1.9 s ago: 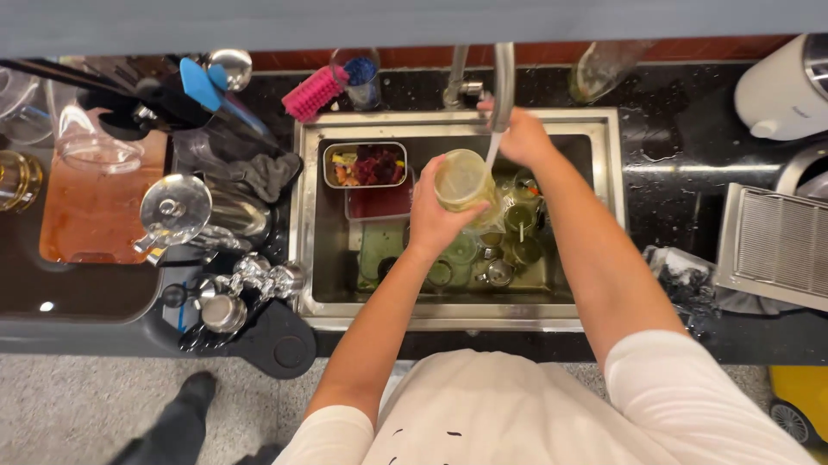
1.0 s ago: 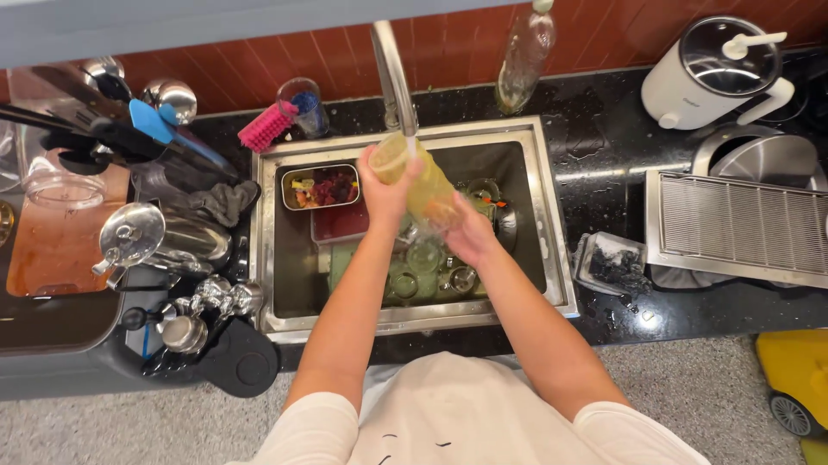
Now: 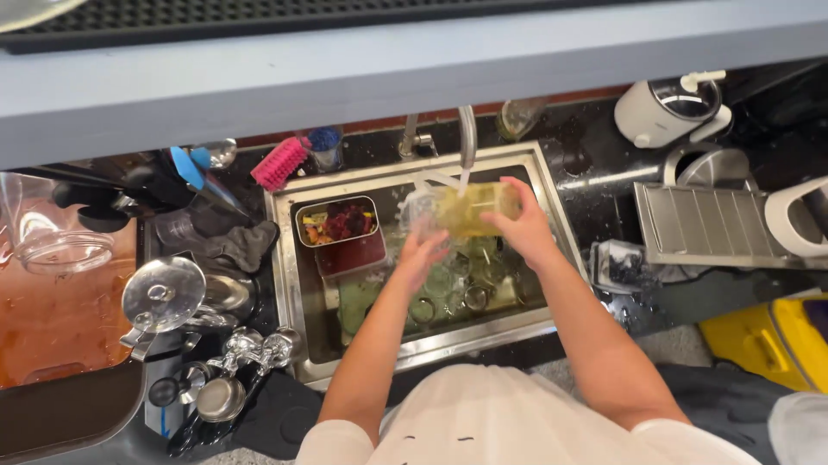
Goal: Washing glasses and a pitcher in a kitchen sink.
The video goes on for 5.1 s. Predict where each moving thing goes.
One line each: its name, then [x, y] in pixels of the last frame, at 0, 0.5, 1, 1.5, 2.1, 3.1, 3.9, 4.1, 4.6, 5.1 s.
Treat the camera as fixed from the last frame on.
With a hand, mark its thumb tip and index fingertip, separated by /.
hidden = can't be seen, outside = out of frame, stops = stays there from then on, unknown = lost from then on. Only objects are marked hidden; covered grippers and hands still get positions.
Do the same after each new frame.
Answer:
translucent plastic measuring pitcher: [459, 209] [468, 219] [456, 208] [442, 232] [438, 229] [470, 242] [474, 201] [461, 197] [467, 183] [491, 189]
left hand: [448, 232]/[424, 209] [471, 218]/[439, 199] [461, 254]/[431, 188] [449, 277]/[403, 215] [448, 254]/[410, 215] [485, 270]/[456, 207] [470, 226]/[460, 170] [465, 228]/[433, 166] [449, 214]/[444, 171] [451, 210]/[461, 177]
right hand: [485, 218]/[503, 179] [501, 248]/[524, 214] [480, 217]/[474, 230] [468, 228]/[467, 242] [486, 236]/[493, 219] [496, 242]/[505, 214] [487, 216]/[489, 191] [478, 216]/[486, 187] [474, 224]/[494, 194] [486, 207]/[492, 183]

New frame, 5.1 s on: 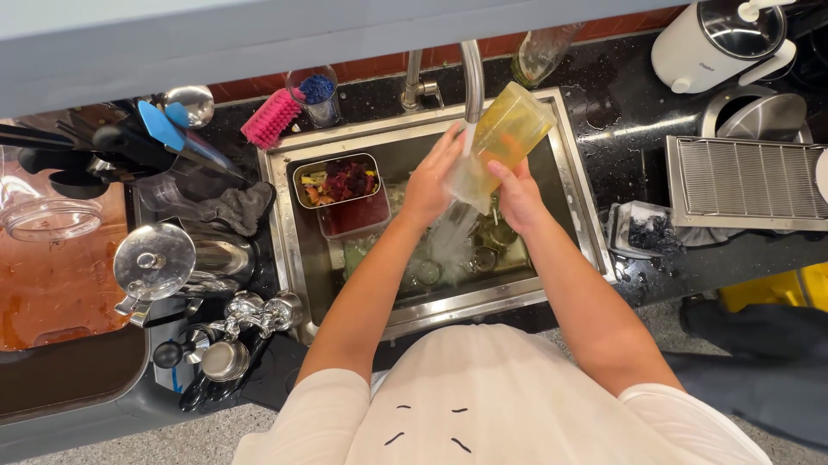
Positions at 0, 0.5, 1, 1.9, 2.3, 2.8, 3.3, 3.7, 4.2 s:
translucent plastic measuring pitcher: [499, 145] [486, 176] [478, 177] [454, 205] [471, 195] [486, 172] [468, 138] [463, 138] [477, 184]
left hand: [453, 170]/[464, 132] [455, 162]/[453, 154] [458, 198]/[436, 173] [454, 220]/[433, 182] [456, 204]/[442, 187] [473, 153]/[456, 150] [457, 140]/[435, 141] [450, 134]/[426, 142] [456, 156]/[430, 176]
right hand: [492, 165]/[500, 138] [505, 152]/[471, 160] [486, 161]/[455, 170] [503, 176]/[478, 189] [495, 187]/[464, 198] [520, 149]/[499, 152] [533, 158]/[497, 163] [526, 159]/[497, 166] [466, 229]/[494, 171]

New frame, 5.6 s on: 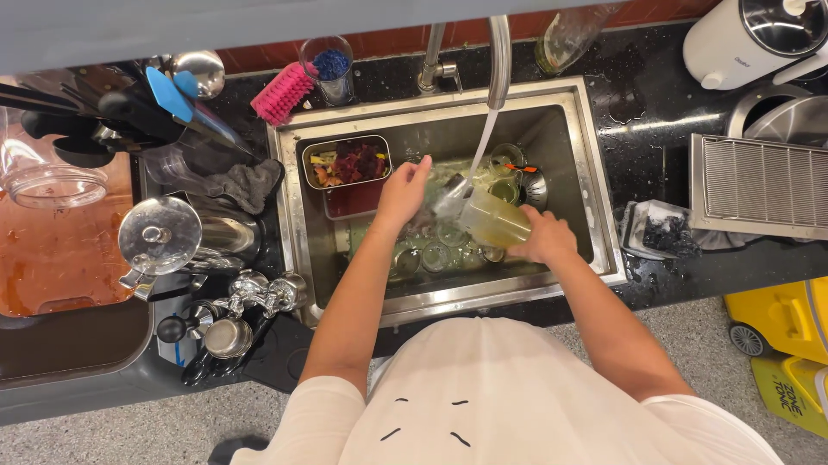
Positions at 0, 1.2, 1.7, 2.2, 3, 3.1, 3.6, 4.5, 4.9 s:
translucent plastic measuring pitcher: [489, 218] [470, 174] [479, 173] [475, 174] [467, 183] [466, 188] [471, 185] [452, 197] [462, 191]
left hand: [428, 161]/[422, 177] [420, 159]/[416, 154] [430, 160]/[427, 154] [427, 160]/[426, 155] [426, 165]/[425, 162] [423, 164]/[423, 164] [424, 167]/[424, 167] [464, 215]/[464, 211] [492, 180]/[481, 174]
right hand: [511, 256]/[524, 205] [454, 219]/[474, 167] [461, 217]/[480, 165] [464, 220]/[476, 169] [465, 228]/[476, 175] [465, 229]/[474, 177] [465, 228]/[474, 180] [457, 237]/[463, 187] [468, 235]/[482, 182]

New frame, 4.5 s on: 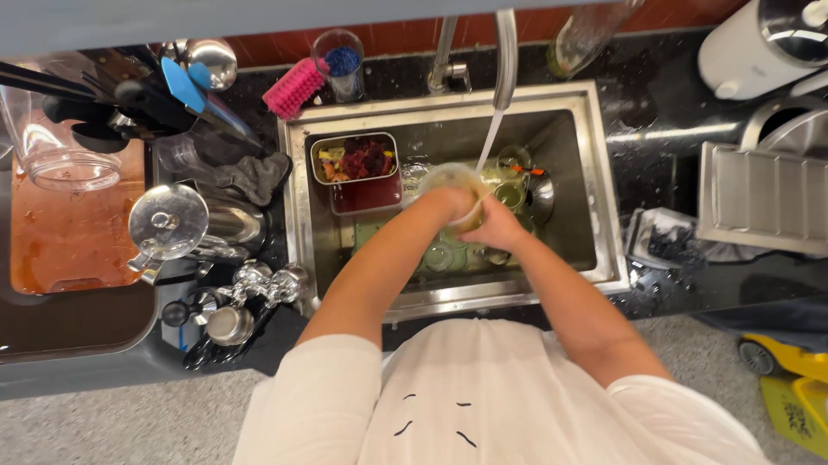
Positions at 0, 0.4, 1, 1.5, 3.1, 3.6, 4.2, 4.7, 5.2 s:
translucent plastic measuring pitcher: [455, 199] [466, 193] [501, 221] [358, 228] hidden hidden hidden hidden hidden
black scrubbing sponge: [671, 243] [671, 243] [671, 243] [671, 243] [671, 243] [694, 240] [685, 243] [655, 232] [654, 233]
left hand: [466, 217]/[467, 213] [496, 183]/[486, 177] [490, 262]/[502, 190] [388, 265]/[332, 201] unknown
right hand: [459, 239]/[467, 189] [470, 237]/[486, 184] [516, 245]/[523, 186] [466, 251]/[474, 205] [630, 221]/[642, 208] [670, 236]/[685, 221] [663, 246]/[682, 228] [640, 244]/[660, 221] [637, 246]/[655, 221]

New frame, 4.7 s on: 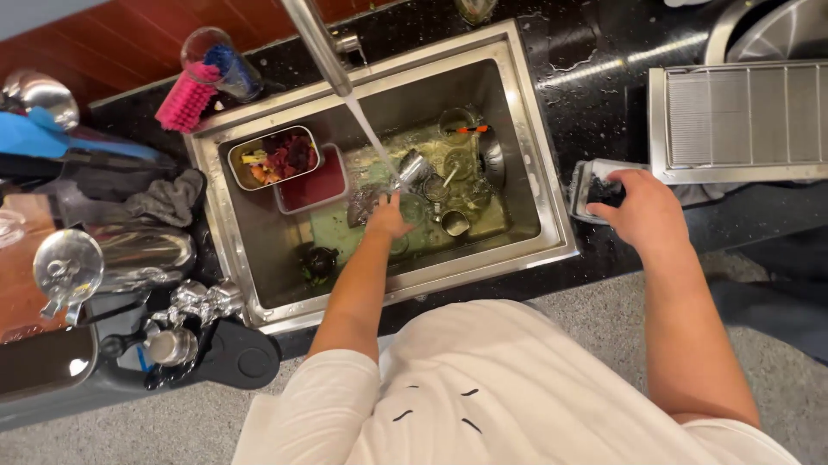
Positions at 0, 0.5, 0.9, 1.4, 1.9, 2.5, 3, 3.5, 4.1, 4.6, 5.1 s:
black scrubbing sponge: [604, 192] [604, 194] [601, 192] [599, 194] [609, 188] [625, 182] [422, 178] [428, 189] [440, 178] stops
clear drinking glass: [410, 209] [410, 209] [410, 209] [410, 209] [400, 193] [413, 189] [415, 202] [421, 201] [426, 192] [429, 195] [423, 187]
left hand: [414, 229]/[395, 188] [401, 149]/[394, 150] [358, 34]/[372, 42] [415, 186]/[395, 166] [416, 206]/[390, 181] [387, 190]/[410, 195] [406, 184]/[424, 178] [391, 173]/[424, 175] [406, 169]/[420, 175] [420, 180]/[425, 177] [423, 188]/[420, 178]
right hand: [593, 206]/[613, 177] [590, 209]/[608, 178] [589, 208]/[606, 178] [590, 210]/[607, 179] [604, 197]/[616, 176] [651, 173]/[652, 158] [424, 201]/[416, 173] [436, 199]/[421, 173] [447, 186]/[434, 164] stops

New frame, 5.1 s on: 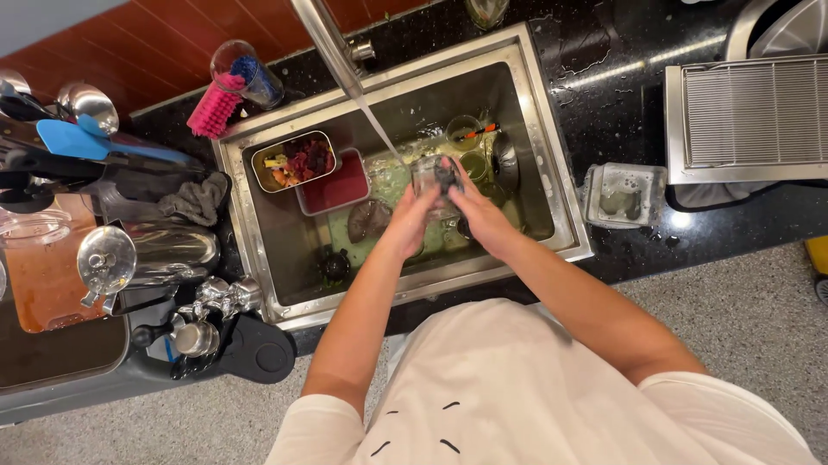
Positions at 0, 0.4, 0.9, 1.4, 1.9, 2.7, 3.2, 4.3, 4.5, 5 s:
black scrubbing sponge: [448, 176] [428, 201] [442, 178] [451, 168] [457, 166] [468, 179] [444, 218] [447, 212] [454, 208] [630, 195]
clear drinking glass: [433, 185] [422, 206] [433, 193] [431, 184] [441, 185] [446, 196] [431, 187] [438, 198] [438, 199] [410, 144]
left hand: [434, 187]/[432, 177] [417, 187]/[425, 184] [413, 171]/[427, 177] [434, 186]/[431, 173] [457, 214]/[438, 171] [427, 172]/[429, 178] [432, 181]/[406, 180] [432, 175]/[435, 172] [410, 167]/[420, 167] [381, 131]/[410, 139]
right hand: [454, 186]/[446, 162] [441, 205]/[428, 180] [448, 186]/[441, 166] [455, 179]/[445, 168] [464, 168]/[449, 169] [474, 191]/[480, 172] [454, 233]/[433, 208] [446, 241]/[433, 208] [462, 223]/[452, 204] [626, 203]/[643, 182]

